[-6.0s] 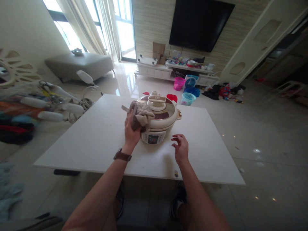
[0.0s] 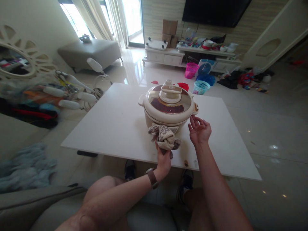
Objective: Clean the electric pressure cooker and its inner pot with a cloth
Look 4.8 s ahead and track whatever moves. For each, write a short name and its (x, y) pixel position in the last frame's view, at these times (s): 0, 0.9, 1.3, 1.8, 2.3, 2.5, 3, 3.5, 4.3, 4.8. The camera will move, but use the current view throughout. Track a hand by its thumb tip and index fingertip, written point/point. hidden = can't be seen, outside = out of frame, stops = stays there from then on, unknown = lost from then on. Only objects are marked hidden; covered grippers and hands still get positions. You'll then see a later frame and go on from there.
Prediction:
brown and beige patterned cloth: (164, 137) (163, 121) (162, 113) (163, 108) (164, 107) (165, 108) (160, 113) (156, 118) (168, 140) (161, 137)

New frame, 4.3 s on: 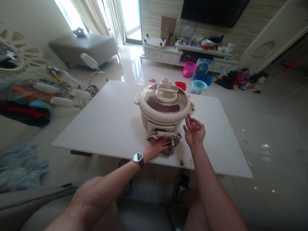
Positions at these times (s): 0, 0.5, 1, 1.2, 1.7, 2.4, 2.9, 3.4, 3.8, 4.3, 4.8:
brown and beige patterned cloth: (164, 139) (157, 137) (150, 134) (145, 131) (147, 132) (145, 124) (144, 124) (144, 124) (144, 123) (145, 124) (143, 122)

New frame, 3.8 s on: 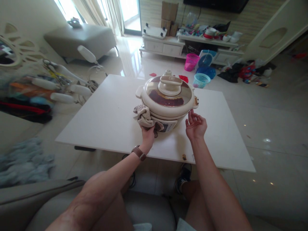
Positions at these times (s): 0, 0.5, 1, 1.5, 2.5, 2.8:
brown and beige patterned cloth: (146, 119) (147, 120) (144, 117) (133, 103) (138, 114) (145, 123)
left hand: (155, 122)/(146, 118) (156, 123)/(146, 118) (151, 119)/(145, 115) (135, 100)/(138, 98) (144, 114)/(140, 109) (150, 124)/(145, 119)

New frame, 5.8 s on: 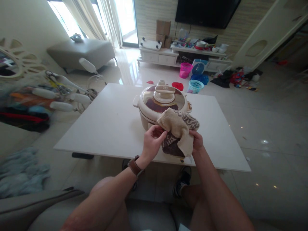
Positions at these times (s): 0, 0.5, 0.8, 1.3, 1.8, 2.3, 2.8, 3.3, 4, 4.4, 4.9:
brown and beige patterned cloth: (178, 130) (177, 131) (178, 130) (175, 131) (178, 132) (185, 135) (186, 136) (182, 141) (216, 120) (175, 108) (168, 113)
left hand: (168, 131)/(163, 130) (163, 127)/(160, 131) (159, 128)/(159, 128) (178, 141)/(174, 132) (185, 149)/(178, 152) (178, 140)/(172, 148) (167, 141)/(164, 146) (172, 137)/(172, 130) (146, 123)/(147, 122) (141, 121)/(140, 120) (142, 117)/(141, 112)

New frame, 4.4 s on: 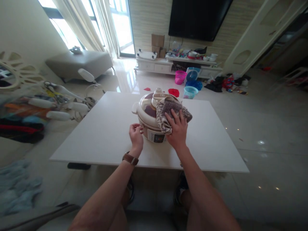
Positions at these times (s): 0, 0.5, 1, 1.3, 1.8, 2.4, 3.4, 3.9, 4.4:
brown and beige patterned cloth: (172, 114) (166, 119) (179, 113) (185, 114) (184, 123) (172, 141) (176, 138) (181, 131) (179, 122)
left hand: (140, 127)/(139, 126) (141, 123)/(140, 119) (141, 124)/(140, 120) (141, 125)/(140, 120) (140, 126)/(139, 121) (140, 126)/(139, 120) (152, 134)/(140, 121) stops
right hand: (166, 127)/(166, 114) (159, 131)/(158, 119) (176, 123)/(179, 113) (183, 121)/(187, 114) (175, 134)/(178, 131) (173, 140)/(173, 139) (177, 137)/(176, 136) (172, 139)/(175, 134) (172, 136)/(175, 124)

